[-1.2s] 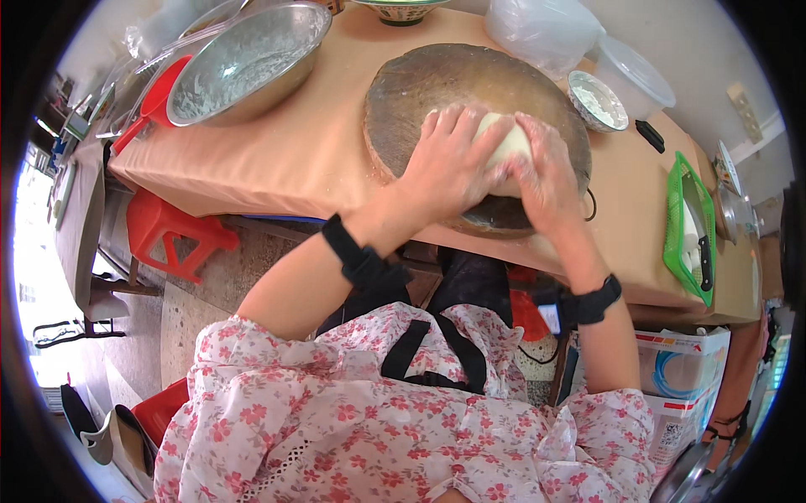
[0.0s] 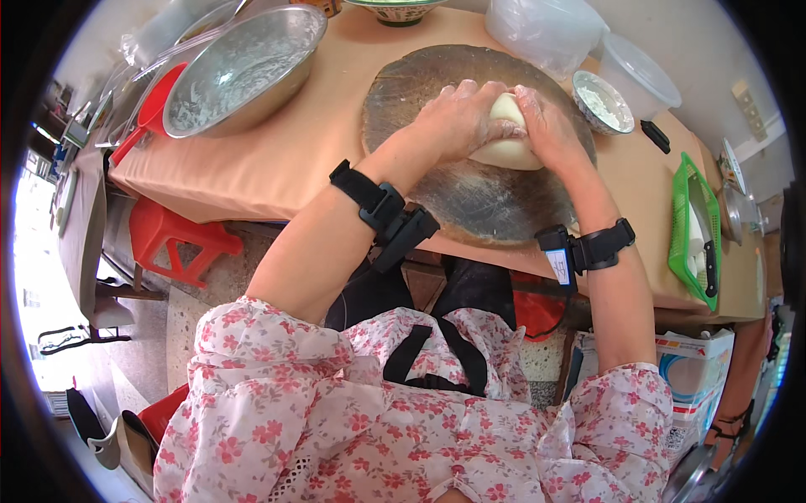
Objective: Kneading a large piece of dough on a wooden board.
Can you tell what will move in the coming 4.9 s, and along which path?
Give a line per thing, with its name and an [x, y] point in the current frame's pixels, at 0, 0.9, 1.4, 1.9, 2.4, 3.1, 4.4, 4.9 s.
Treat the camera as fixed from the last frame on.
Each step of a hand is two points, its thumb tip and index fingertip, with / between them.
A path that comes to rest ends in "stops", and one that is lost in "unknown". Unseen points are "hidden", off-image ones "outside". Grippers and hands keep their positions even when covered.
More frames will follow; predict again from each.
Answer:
large white dough ball: [506, 132] [496, 185] [498, 139] [494, 181] [496, 179] [487, 154] [480, 181] [490, 147]
left hand: [515, 133]/[499, 91] [497, 231]/[508, 149] [508, 141]/[494, 93] [470, 222]/[476, 144] [458, 212]/[473, 138] [495, 117]/[492, 89] [492, 193]/[482, 139] [494, 106]/[475, 110]
right hand: [516, 93]/[509, 95] [495, 226]/[524, 156] [510, 120]/[513, 102] [502, 217]/[526, 167] [499, 220]/[537, 147] [496, 119]/[498, 97] [481, 191]/[496, 144] [502, 93]/[495, 106]

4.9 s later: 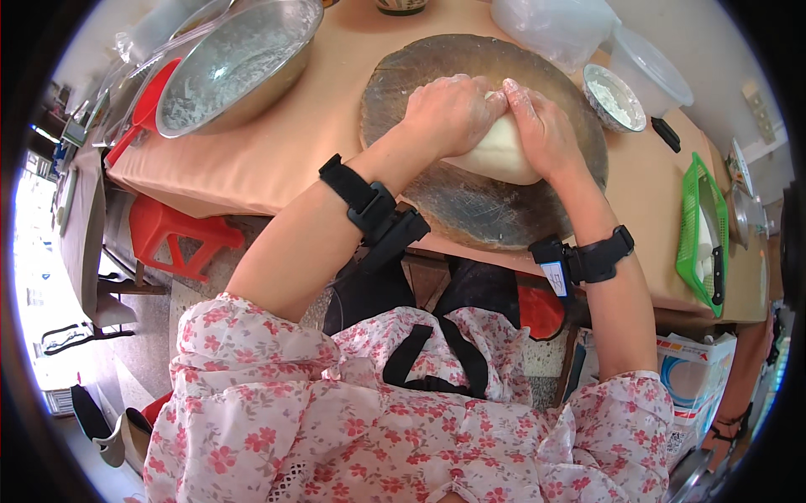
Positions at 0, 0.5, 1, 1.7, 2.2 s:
large white dough ball: [496, 142] [494, 167] [475, 204] [495, 142] [493, 153]
left hand: [501, 99]/[480, 103] [495, 172]/[489, 125] [481, 261]/[484, 204] [506, 117]/[489, 94] [500, 157]/[497, 112]
right hand: [510, 86]/[502, 100] [496, 167]/[511, 130] [474, 260]/[501, 205] [511, 97]/[505, 98] [502, 143]/[513, 113]

